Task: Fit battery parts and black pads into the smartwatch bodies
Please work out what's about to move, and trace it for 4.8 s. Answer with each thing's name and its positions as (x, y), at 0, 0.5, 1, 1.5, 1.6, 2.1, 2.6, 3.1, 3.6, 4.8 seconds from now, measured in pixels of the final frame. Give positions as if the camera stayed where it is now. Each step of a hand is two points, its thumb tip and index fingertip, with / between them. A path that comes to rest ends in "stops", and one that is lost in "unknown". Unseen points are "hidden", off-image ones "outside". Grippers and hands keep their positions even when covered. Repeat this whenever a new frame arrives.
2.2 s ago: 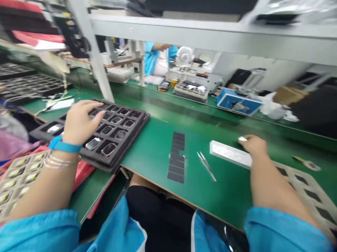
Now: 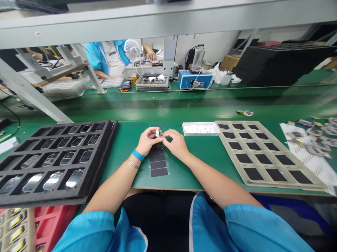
white smartwatch body with yellow battery: (159, 133) (157, 132) (155, 130) (156, 133) (155, 133) (159, 134) (160, 134) (161, 135) (153, 130) (153, 137)
left hand: (164, 139)/(159, 129) (162, 135)/(158, 128) (159, 134)/(155, 126) (157, 136)/(157, 127) (157, 136)/(157, 127) (159, 138)/(158, 128) (163, 141)/(160, 129) (164, 140)/(161, 130) (155, 132)/(153, 124) (154, 135)/(153, 133)
right hand: (163, 138)/(162, 140) (196, 121)/(193, 122) (158, 140)/(159, 137) (168, 137)/(168, 134) (169, 137)/(169, 135) (164, 135)/(165, 135) (165, 136)/(164, 138) (165, 136)/(164, 139) (162, 140)/(162, 136) (162, 139)/(159, 140)

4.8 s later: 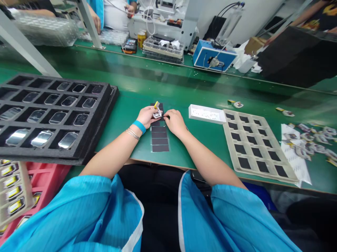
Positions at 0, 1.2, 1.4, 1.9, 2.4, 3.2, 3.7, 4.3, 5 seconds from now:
white smartwatch body with yellow battery: (157, 113) (157, 114) (157, 113) (162, 119) (162, 119) (164, 119) (165, 113) (166, 112) (163, 110)
left hand: (158, 111)/(157, 108) (159, 111)/(158, 108) (160, 110)/(159, 108) (167, 115)/(167, 115) (168, 115)/(167, 114) (169, 118)/(169, 114) (171, 115)/(170, 107) (173, 112)/(169, 108) (171, 107)/(165, 107)
right hand: (165, 118)/(162, 118) (164, 117)/(162, 118) (168, 113)/(168, 115) (164, 117)/(170, 116) (165, 118)/(170, 116) (167, 113)/(164, 114) (163, 118)/(164, 107) (231, 87)/(231, 86) (221, 88)/(224, 89)

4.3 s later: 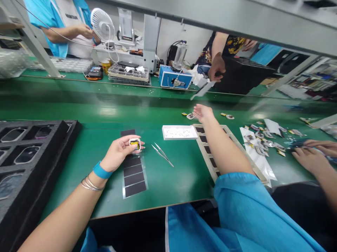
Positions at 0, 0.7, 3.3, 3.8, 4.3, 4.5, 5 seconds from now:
white smartwatch body with yellow battery: (135, 145) (132, 141) outside hidden hidden hidden hidden
white smartwatch body with yellow battery: (190, 116) (190, 116) (190, 116) (190, 116) (175, 116) (173, 116) (139, 143)
white sheet of small black pads: hidden (181, 107) (181, 158) stops
left hand: (140, 145)/(139, 138) (138, 140)/(135, 135) outside unknown
right hand: (194, 105)/(194, 104) (187, 105)/(190, 106) unknown

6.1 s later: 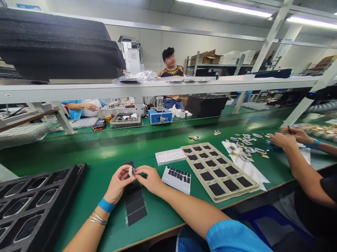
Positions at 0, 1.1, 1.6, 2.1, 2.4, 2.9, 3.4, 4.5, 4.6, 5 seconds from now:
white smartwatch body with yellow battery: (132, 172) (133, 172) (133, 170) (128, 170) (125, 170) (131, 170) (134, 173) (136, 178) stops
left hand: (136, 176)/(131, 167) (137, 176)/(133, 167) (138, 175)/(134, 166) (130, 170)/(129, 163) (127, 172)/(125, 161) (133, 177)/(129, 165) (136, 177)/(131, 167) (137, 175)/(138, 170) (137, 176)/(138, 170) (140, 177)/(138, 173)
right hand: (134, 176)/(133, 176) (135, 175)/(134, 176) (136, 177)/(135, 176) (162, 154)/(159, 154) (157, 158)/(154, 158) (136, 172)/(137, 172) (138, 174)/(137, 175) (138, 170)/(136, 163) (137, 170)/(136, 164) (138, 172)/(135, 168)

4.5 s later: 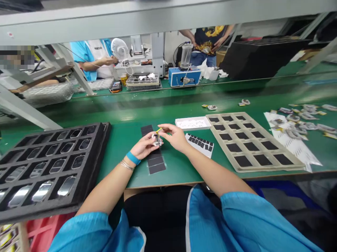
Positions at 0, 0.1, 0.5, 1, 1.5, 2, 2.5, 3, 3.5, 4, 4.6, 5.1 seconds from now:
white smartwatch body with yellow battery: (156, 139) (157, 138) (157, 140) (148, 136) (138, 131) (143, 135) (144, 135) (145, 136) (145, 135) (150, 141) (151, 141) (153, 139)
white sheet of small black pads: (200, 145) (200, 145) (200, 145) (191, 144) (173, 129) (153, 148) (152, 150) (152, 150) (155, 148) stops
left hand: (157, 137)/(158, 132) (158, 137)/(158, 132) (160, 139)/(158, 135) (150, 134)/(148, 132) (139, 129)/(138, 127) (145, 132)/(143, 130) (145, 133)/(145, 132) (146, 134)/(145, 131) (147, 133)/(146, 130) (154, 137)/(153, 135) (154, 137)/(154, 135) (153, 139)/(155, 134)
right hand: (158, 132)/(157, 126) (158, 132)/(156, 126) (158, 134)/(155, 130) (191, 146)/(190, 135) (183, 139)/(178, 134) (155, 142)/(152, 144) (152, 145)/(150, 146) (152, 144)/(151, 146) (155, 135)/(157, 137) (154, 140)/(155, 135) (154, 142)/(153, 137) (155, 132)/(156, 132)

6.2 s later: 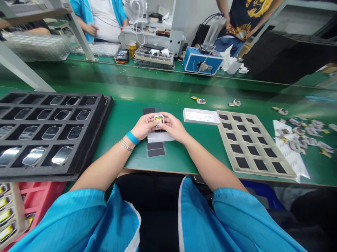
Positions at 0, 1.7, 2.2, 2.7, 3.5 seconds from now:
white smartwatch body with yellow battery: (159, 120) (52, 101) hidden hidden hidden
white smartwatch body with yellow battery: (201, 102) (201, 102) (201, 102) (193, 95) (173, 116)
left hand: (163, 122)/(163, 115) (59, 108)/(38, 86) unknown
right hand: (157, 125)/(157, 115) (165, 118)/(168, 112) (208, 83)/(208, 80) (186, 102)/(189, 100) (165, 124)/(160, 111)

